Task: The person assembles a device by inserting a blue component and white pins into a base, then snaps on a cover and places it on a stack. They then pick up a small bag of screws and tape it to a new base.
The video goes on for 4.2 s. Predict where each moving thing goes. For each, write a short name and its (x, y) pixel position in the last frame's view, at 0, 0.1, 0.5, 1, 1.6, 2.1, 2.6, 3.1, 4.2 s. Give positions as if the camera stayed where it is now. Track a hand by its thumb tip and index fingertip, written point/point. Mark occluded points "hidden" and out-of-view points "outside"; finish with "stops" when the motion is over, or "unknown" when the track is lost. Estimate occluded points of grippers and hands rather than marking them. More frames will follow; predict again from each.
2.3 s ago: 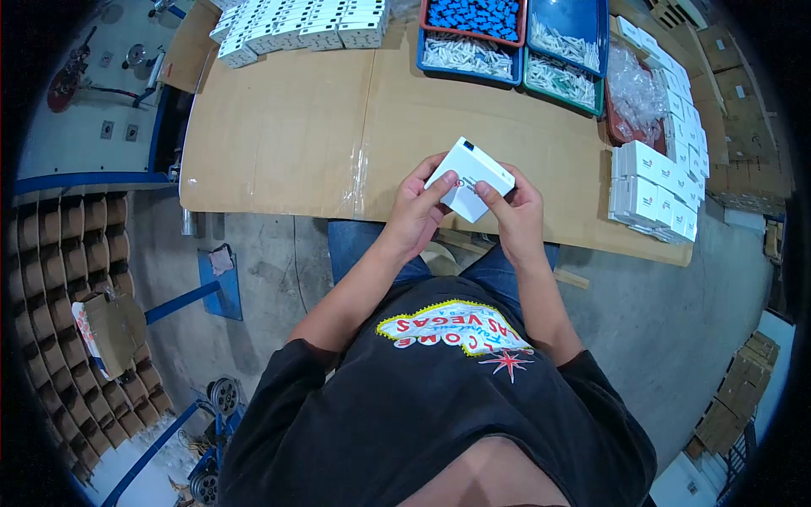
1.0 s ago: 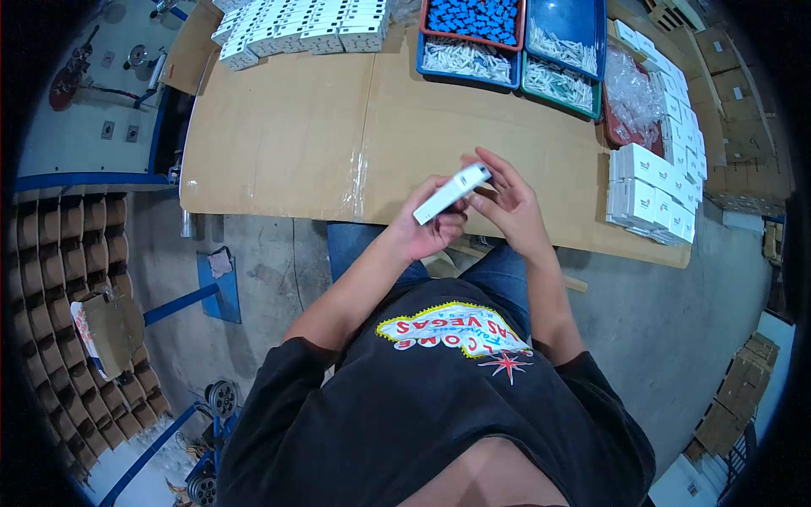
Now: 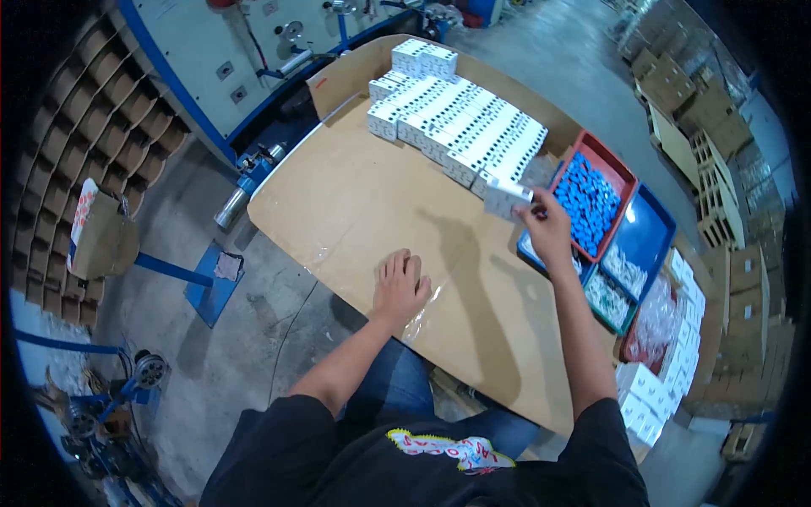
small white printed box: (507, 199) (498, 156) (456, 73) (441, 66) (441, 67) (452, 66) (452, 66) hidden hidden
left hand: (425, 279)/(415, 259) (425, 279)/(415, 259) (431, 281)/(415, 259) (434, 280)/(418, 258) (434, 281)/(417, 259) (434, 284)/(418, 261) (427, 279)/(417, 262) outside (421, 395)/(419, 376)
right hand: (517, 210)/(527, 194) (507, 161)/(518, 146) (464, 78)/(471, 71) (445, 67)/(451, 60) (441, 68)/(452, 59) (459, 243)/(457, 239) (511, 385)/(508, 382) (528, 394)/(525, 389) (647, 401)/(646, 397)

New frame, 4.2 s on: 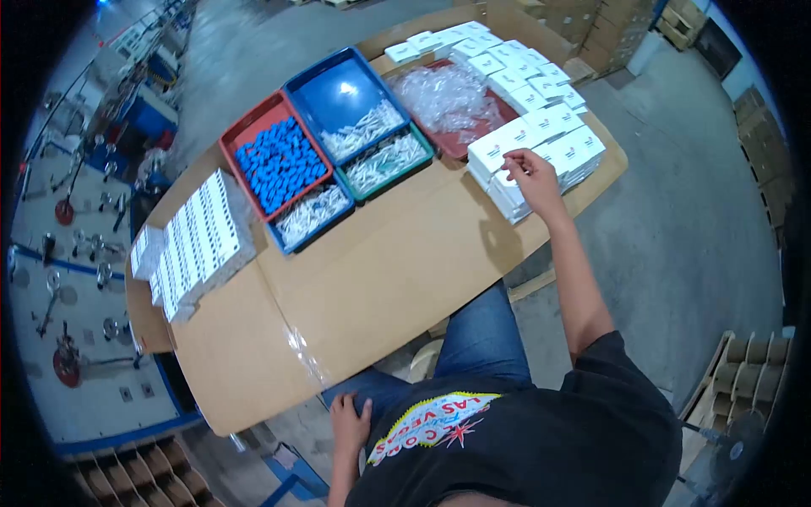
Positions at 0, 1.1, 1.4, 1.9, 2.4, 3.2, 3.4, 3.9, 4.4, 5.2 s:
small white printed box: (554, 74) (554, 74) (557, 67) (552, 47) (483, 162) (376, 300) (379, 298) (383, 300) stops
left hand: (368, 403)/(354, 394) (356, 395)/(341, 388) (350, 404)/(337, 400) (343, 406)/(329, 405) (328, 386)/(317, 386) (336, 322)/(359, 306) (344, 318)/(351, 293) (348, 318)/(356, 298) (339, 321)/(357, 307) (344, 319)/(364, 313)
right hand: (508, 161)/(505, 159) (544, 58)/(553, 56) (536, 60)/(554, 65) (541, 35)/(550, 41) (478, 157)/(464, 125) (352, 356)/(334, 307) (357, 354)/(341, 302) (365, 341)/(348, 302) (366, 341)/(350, 305) (368, 333)/(352, 307)

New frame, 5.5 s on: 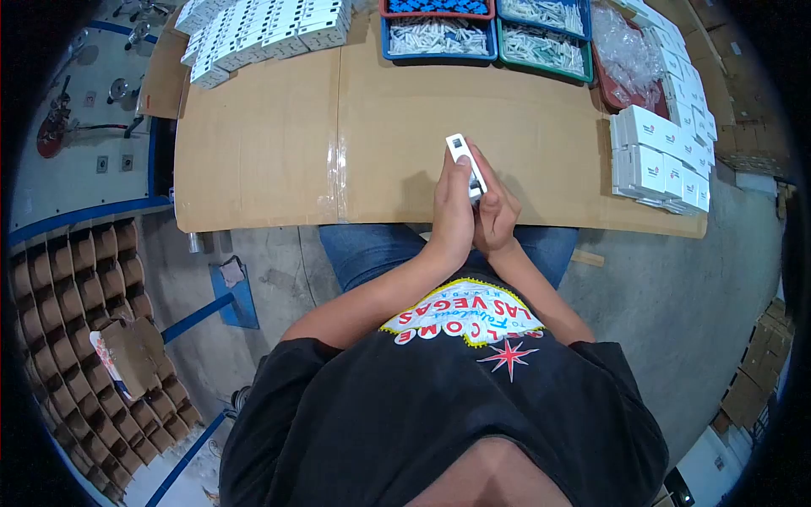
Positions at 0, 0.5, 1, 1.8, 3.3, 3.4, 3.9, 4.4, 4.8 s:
small white printed box: (466, 167) (455, 173) (453, 166) (440, 160) (452, 163) (453, 163) (448, 156) stops
left hand: (458, 157)/(475, 160) (460, 171)/(440, 126) (425, 156)/(433, 136) (432, 153)/(457, 153) (440, 150)/(471, 155) (441, 153)/(471, 157) (429, 140)/(454, 138) (435, 141)/(461, 141) (436, 146)/(459, 146)
right hand: (489, 187)/(475, 148) (514, 164)/(499, 169) (458, 190)/(462, 135) (441, 196)/(445, 133) (455, 192)/(457, 136) (456, 190)/(458, 135) (454, 187)/(456, 123) (448, 183)/(448, 126) (466, 182)/(451, 130)

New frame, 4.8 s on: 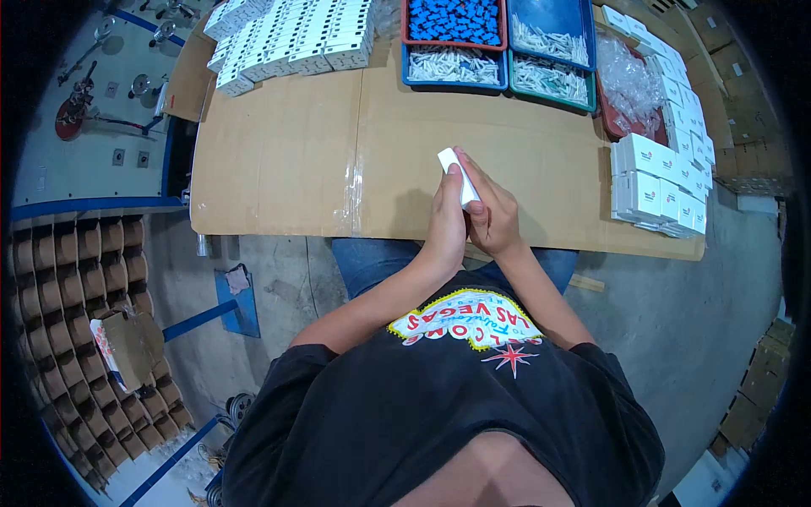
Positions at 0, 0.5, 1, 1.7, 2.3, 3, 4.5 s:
left hand: (451, 168)/(470, 169) (450, 170)/(470, 172) (450, 164)/(453, 151) (452, 168)/(483, 178) (454, 172)/(479, 178) (488, 203)/(460, 163) (479, 227)/(457, 155)
right hand: (476, 201)/(464, 155) (476, 198)/(463, 158) (472, 180)/(464, 146) (458, 194)/(462, 157) (463, 195)/(464, 162) (499, 164)/(467, 157) (479, 191)/(471, 158)

